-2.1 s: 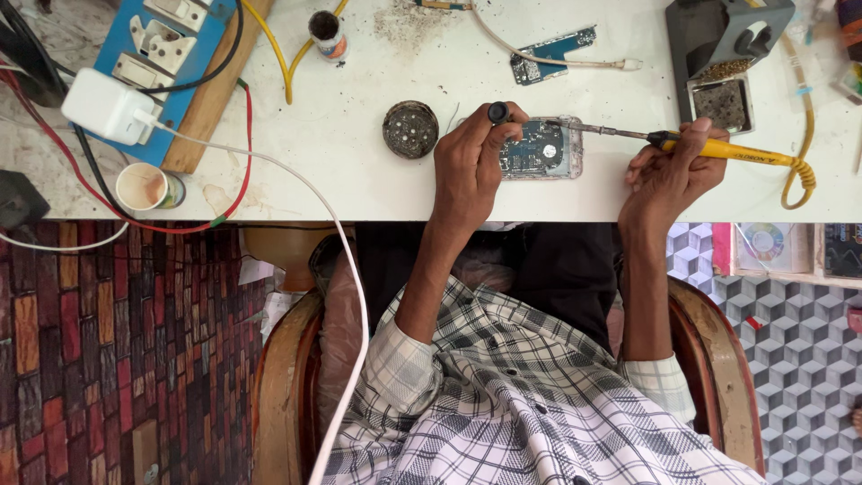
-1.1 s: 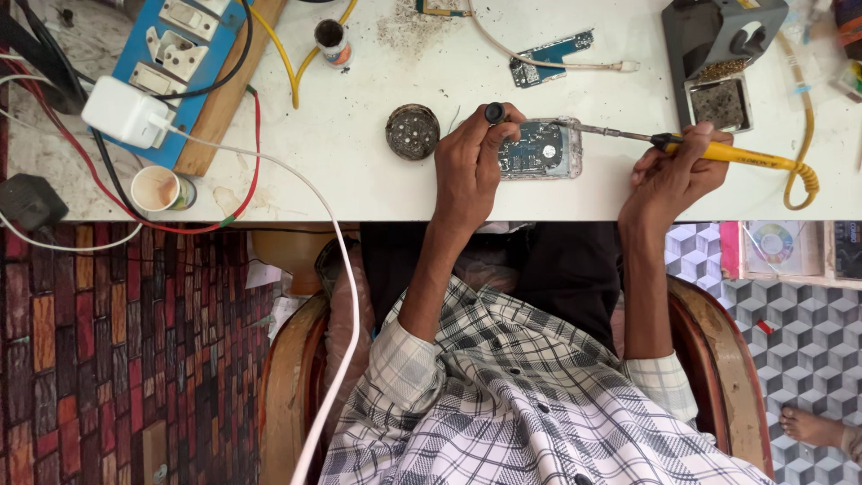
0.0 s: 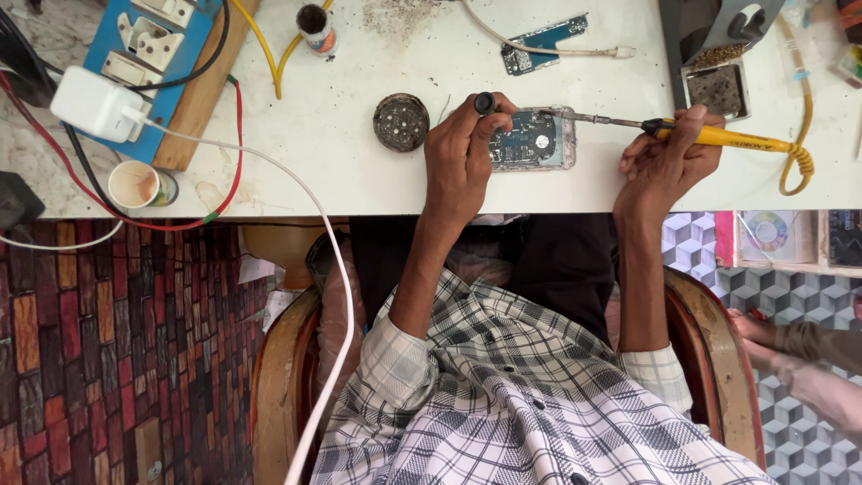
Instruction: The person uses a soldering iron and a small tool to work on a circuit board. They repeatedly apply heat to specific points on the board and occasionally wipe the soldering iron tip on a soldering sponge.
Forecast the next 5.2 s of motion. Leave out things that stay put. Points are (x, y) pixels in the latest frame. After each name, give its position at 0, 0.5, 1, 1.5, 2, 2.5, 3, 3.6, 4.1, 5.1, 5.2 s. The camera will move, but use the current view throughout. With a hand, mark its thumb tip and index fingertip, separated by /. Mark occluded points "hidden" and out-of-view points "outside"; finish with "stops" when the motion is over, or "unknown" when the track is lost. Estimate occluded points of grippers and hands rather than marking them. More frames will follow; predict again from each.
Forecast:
yellow soldering iron: (680, 131) (677, 130) (676, 130) (676, 132) (680, 132) (699, 155) (663, 158) (667, 149) (681, 146) (703, 141) (697, 141)
black and green screwdriver: (496, 108) (498, 107) (498, 110) (498, 105) (492, 106) (464, 99) (465, 96) (449, 144) (424, 162) (366, 78) (366, 78)
left hand: (500, 108)/(512, 107) (505, 111)/(513, 110) (505, 113)/(513, 110) (504, 107)/(512, 108) (501, 109)/(511, 107) (478, 91)/(494, 91) (478, 92)/(490, 87) (456, 140)/(473, 131) (444, 154)/(421, 167) (380, 265)/(386, 229) (374, 297)/(378, 265)
right hand: (704, 113)/(675, 125) (699, 110)/(673, 123) (695, 112)/(668, 127) (699, 114)/(672, 128) (707, 118)/(678, 124) (719, 147)/(692, 148) (681, 137)/(658, 152) (681, 126)/(659, 143) (695, 124)/(674, 137) (725, 123)/(699, 131) (721, 126)/(701, 131)

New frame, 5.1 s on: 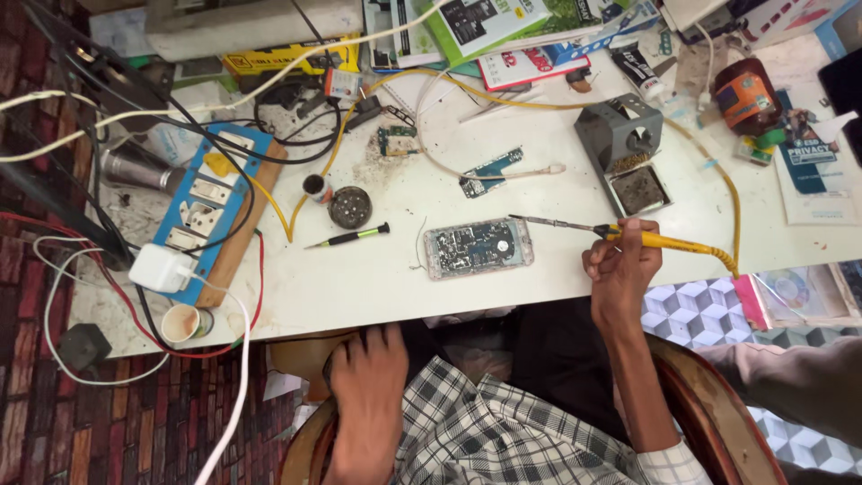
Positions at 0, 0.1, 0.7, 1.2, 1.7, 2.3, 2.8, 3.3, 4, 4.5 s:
short piece of solder wire: (416, 242) (416, 242) (416, 242) (416, 242) (416, 242) (414, 243) (412, 243) (415, 220) (425, 207) hidden
left hand: (378, 380)/(382, 346) (376, 414)/(379, 382) (374, 391)/(374, 369) (380, 394)/(376, 373) (405, 284)/(423, 246) (420, 270)/(408, 266) (400, 268)/(396, 269) (416, 250)/(402, 246) (432, 221)/(437, 242) (432, 206)/(457, 201)

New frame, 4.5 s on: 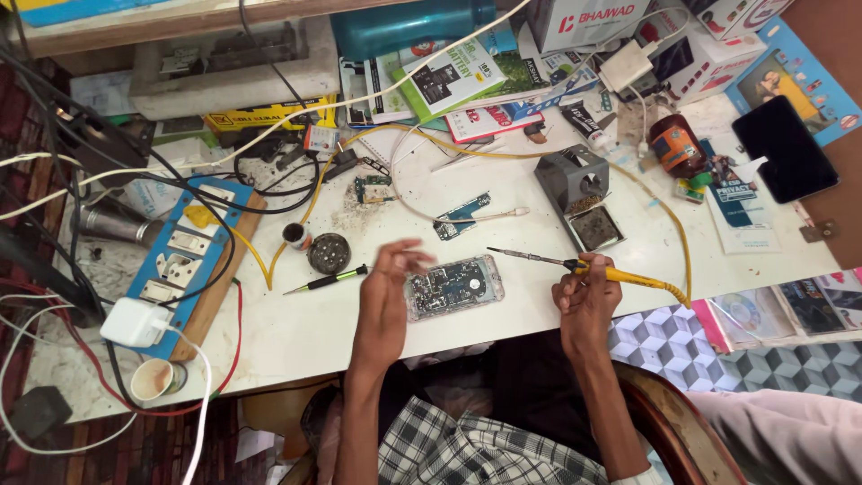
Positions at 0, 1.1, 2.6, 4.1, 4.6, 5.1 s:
opened phone with exposed circuit board: (453, 287) (473, 283) (459, 296) (440, 280) stops
left hand: (398, 256)/(423, 250) (504, 305)/(455, 321) (436, 292)/(421, 277) (414, 315)/(416, 306) (398, 313)/(420, 306) (389, 294)/(401, 276)

